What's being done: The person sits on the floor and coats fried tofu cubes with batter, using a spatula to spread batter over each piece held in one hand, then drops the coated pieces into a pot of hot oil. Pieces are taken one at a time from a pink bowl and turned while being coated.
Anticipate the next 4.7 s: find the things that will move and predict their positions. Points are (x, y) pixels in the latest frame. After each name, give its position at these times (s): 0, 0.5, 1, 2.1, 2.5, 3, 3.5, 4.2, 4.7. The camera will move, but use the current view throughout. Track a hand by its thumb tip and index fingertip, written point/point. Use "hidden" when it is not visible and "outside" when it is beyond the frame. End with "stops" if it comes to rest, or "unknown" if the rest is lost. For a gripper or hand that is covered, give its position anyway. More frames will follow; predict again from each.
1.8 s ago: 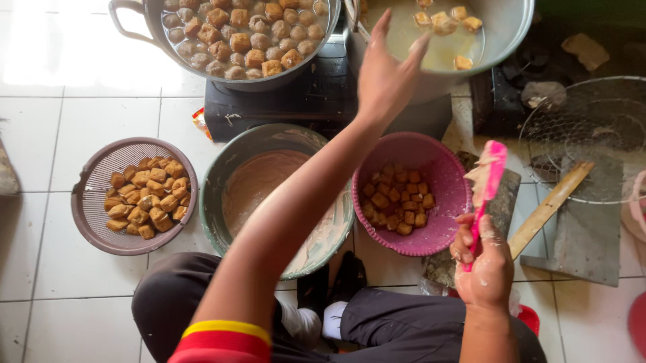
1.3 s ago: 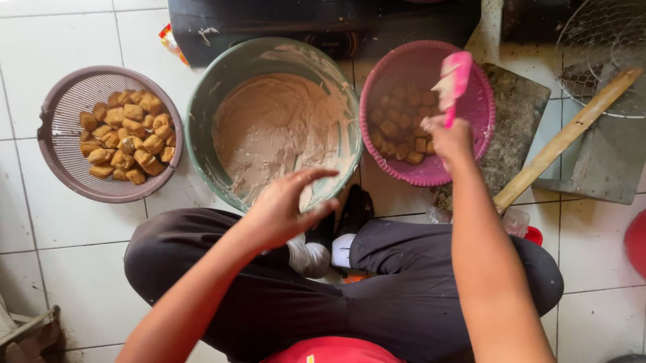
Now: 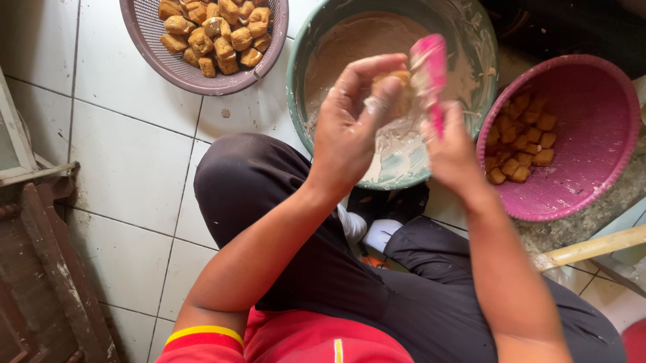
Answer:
pink spatula: (434, 96) (358, 170) (459, 168) (467, 173) (481, 158) (495, 164) (480, 173) outside outside
fried tofu cube: (394, 91) (343, 90) (404, 134) (417, 129) (457, 132) (445, 129) (452, 135) outside hidden
left hand: (394, 81)/(402, 59) (341, 79)/(352, 46) (406, 131)/(416, 107) (422, 127)/(419, 129) (442, 152)/(442, 101) (455, 148)/(452, 121) (434, 144)/(459, 121) outside (475, 108)/(490, 102)
right hand: (424, 124)/(426, 114) (372, 175)/(363, 169) (452, 194)/(448, 192) (479, 186)/(449, 190) (488, 178)/(487, 169) (497, 182)/(512, 171) (486, 195)/(487, 185) outside/(612, 197) outside

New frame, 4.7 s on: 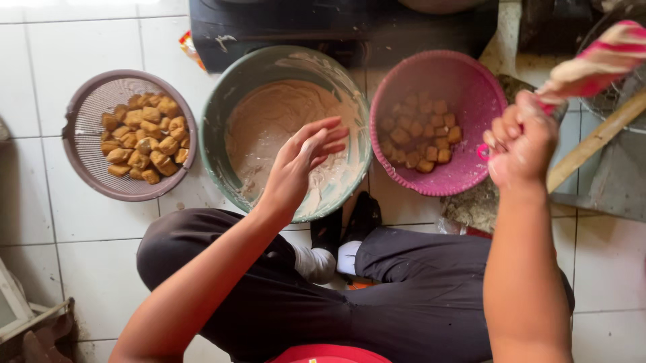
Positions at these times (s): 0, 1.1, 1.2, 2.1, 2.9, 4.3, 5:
pink spatula: (560, 89) (437, 96) (416, 116) (397, 133) (381, 148) (369, 155) (399, 152)
fried tofu cube: hidden (397, 132) (372, 158) (351, 165) (306, 136) (307, 147) (332, 174)
left hand: (318, 134)/(337, 124) (367, 179)/(362, 150) (368, 172)/(366, 148) (345, 162)/(358, 159) (297, 135)/(310, 124) (315, 153)/(312, 136) (333, 187)/(330, 165)
right hand: (525, 96)/(527, 119) (409, 125)/(430, 125) (391, 149)/(401, 150) (373, 159)/(375, 156) (383, 158)/(379, 161) (382, 160)/(378, 131) (357, 185)/(355, 159)

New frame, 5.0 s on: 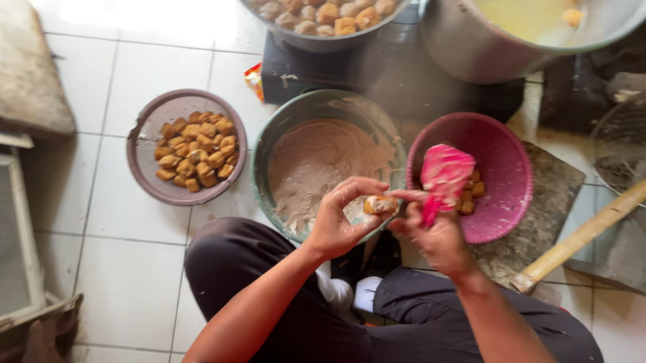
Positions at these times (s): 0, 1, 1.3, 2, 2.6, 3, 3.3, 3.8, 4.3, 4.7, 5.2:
pink spatula: (438, 197) (524, 171) (476, 177) (447, 163) (384, 216) (352, 242) (405, 213) (435, 201) (440, 199) (413, 209) (422, 209)
fried tofu cube: hidden hidden hidden (412, 195) (301, 158) (300, 161) (338, 182) (411, 231) (402, 222) (376, 195) (387, 191)
left hand: (380, 218)/(379, 198) (382, 212)/(384, 205) (370, 205)/(372, 196) (406, 210)/(391, 186) (296, 162)/(298, 144) (295, 160)/(309, 151) (331, 179)/(333, 168) (402, 224)/(406, 224) (397, 217)/(404, 217) (377, 195)/(377, 193) (387, 207)/(389, 180)
right hand: (396, 221)/(395, 198) (487, 170)/(488, 168) (459, 192)/(466, 188) (422, 200)/(414, 185) (352, 225)/(345, 222) (363, 244)/(360, 240) (412, 236)/(408, 239) (418, 234)/(423, 228) (429, 226)/(422, 225) (421, 227)/(407, 225) (429, 217)/(432, 205)

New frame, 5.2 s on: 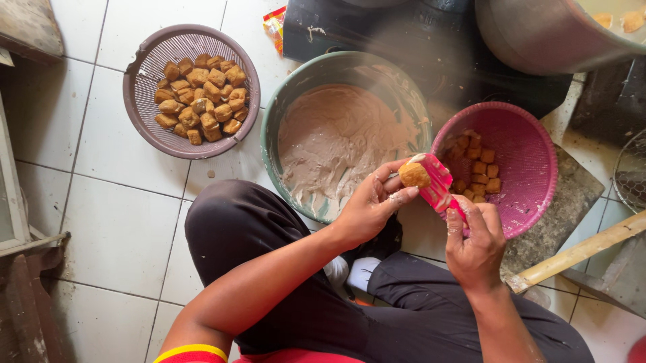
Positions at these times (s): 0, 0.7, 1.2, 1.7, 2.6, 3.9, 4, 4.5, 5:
pink spatula: (444, 199) (434, 212) (433, 199) (570, 199) (491, 177) (359, 206) (359, 217) (440, 190) (471, 181)
fried tofu cube: (414, 175) (406, 165) (391, 165) outside hidden hidden hidden hidden hidden
fried tofu cube: hidden hidden hidden hidden hidden (325, 136) (322, 131) (395, 183) (433, 206)
left hand: (412, 192)/(417, 163) (393, 179)/(398, 160) (386, 183)/(381, 147) (515, 29)/(472, 19) (394, 221)/(397, 203) (318, 138)/(319, 104) (317, 133)/(315, 103) (398, 186)/(394, 165) (422, 208)/(426, 180)
right hand: (450, 209)/(456, 196) (449, 223)/(449, 211) (449, 219)/(424, 220) (555, 217)/(543, 209) (462, 191)/(481, 196) (377, 208)/(376, 210) (382, 218)/(376, 216) (426, 221)/(430, 217) (449, 207)/(448, 202)

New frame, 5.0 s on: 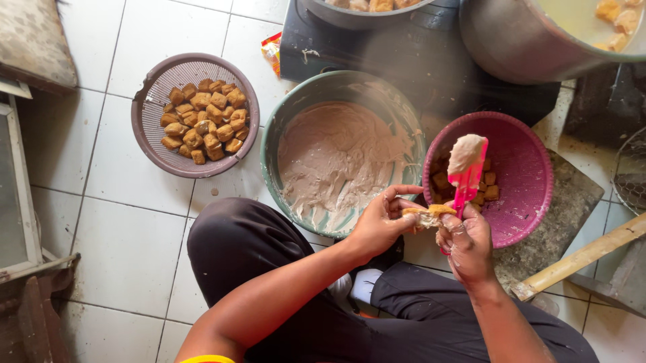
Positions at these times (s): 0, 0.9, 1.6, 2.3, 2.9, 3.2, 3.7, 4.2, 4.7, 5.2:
pink spatula: (464, 190) (431, 203) (455, 198) (434, 209) (441, 200) (533, 195) (644, 210) (486, 181) (497, 158) (393, 170)
fried tofu cube: (429, 215) (404, 170) (411, 175) (392, 170) (368, 166) (442, 128) hidden hidden hidden hidden
fried tofu cube: hidden hidden hidden hidden hidden hidden hidden hidden (452, 173) (300, 125)
left hand: (418, 217)/(421, 190) (393, 176)/(403, 163) (409, 195)/(407, 167) (391, 184)/(386, 162) (367, 173)/(366, 166) (453, 128)/(453, 131) (435, 124)/(435, 101) (405, 244)/(409, 234) (419, 240)/(421, 221) (306, 141)/(299, 134)
right hand: (445, 216)/(443, 211) (442, 214)/(439, 203) (461, 209)/(469, 198) (445, 222)/(443, 211) (455, 217)/(429, 228) (535, 214)/(505, 218) (612, 219)/(596, 231) (450, 186)/(471, 188) (463, 175)/(481, 175) (396, 189)/(400, 188)

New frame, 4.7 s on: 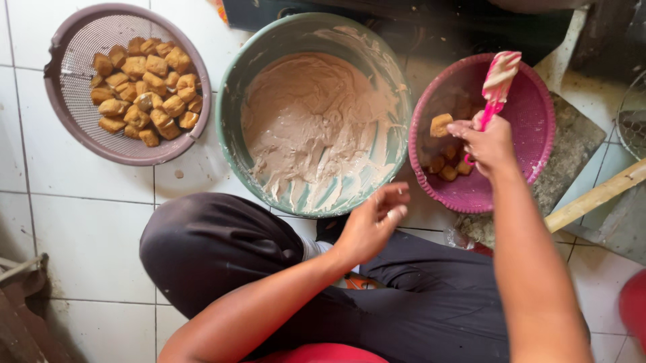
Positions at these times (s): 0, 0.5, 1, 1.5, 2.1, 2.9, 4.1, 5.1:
pink spatula: (493, 104) (375, 128) (312, 194) (415, 173) (463, 159) (425, 179) (496, 166) (513, 116)
fried tofu cube: (441, 125) (246, 95) (237, 111) (344, 158) (409, 206) (390, 158) (352, 151) hidden
left hand: (406, 211)/(408, 187) (258, 117)/(247, 108) (218, 119)/(238, 112) (347, 154)/(335, 143) (404, 198)/(409, 192) (373, 178)/(372, 127) (361, 153)/(353, 138) (324, 129)/(334, 107)
right hand: (453, 126)/(474, 126) (380, 151)/(383, 148) (319, 198)/(310, 190) (418, 211)/(412, 212) (429, 200)/(439, 189) (435, 193)/(434, 181) (499, 190)/(468, 196) (475, 121)/(490, 139)

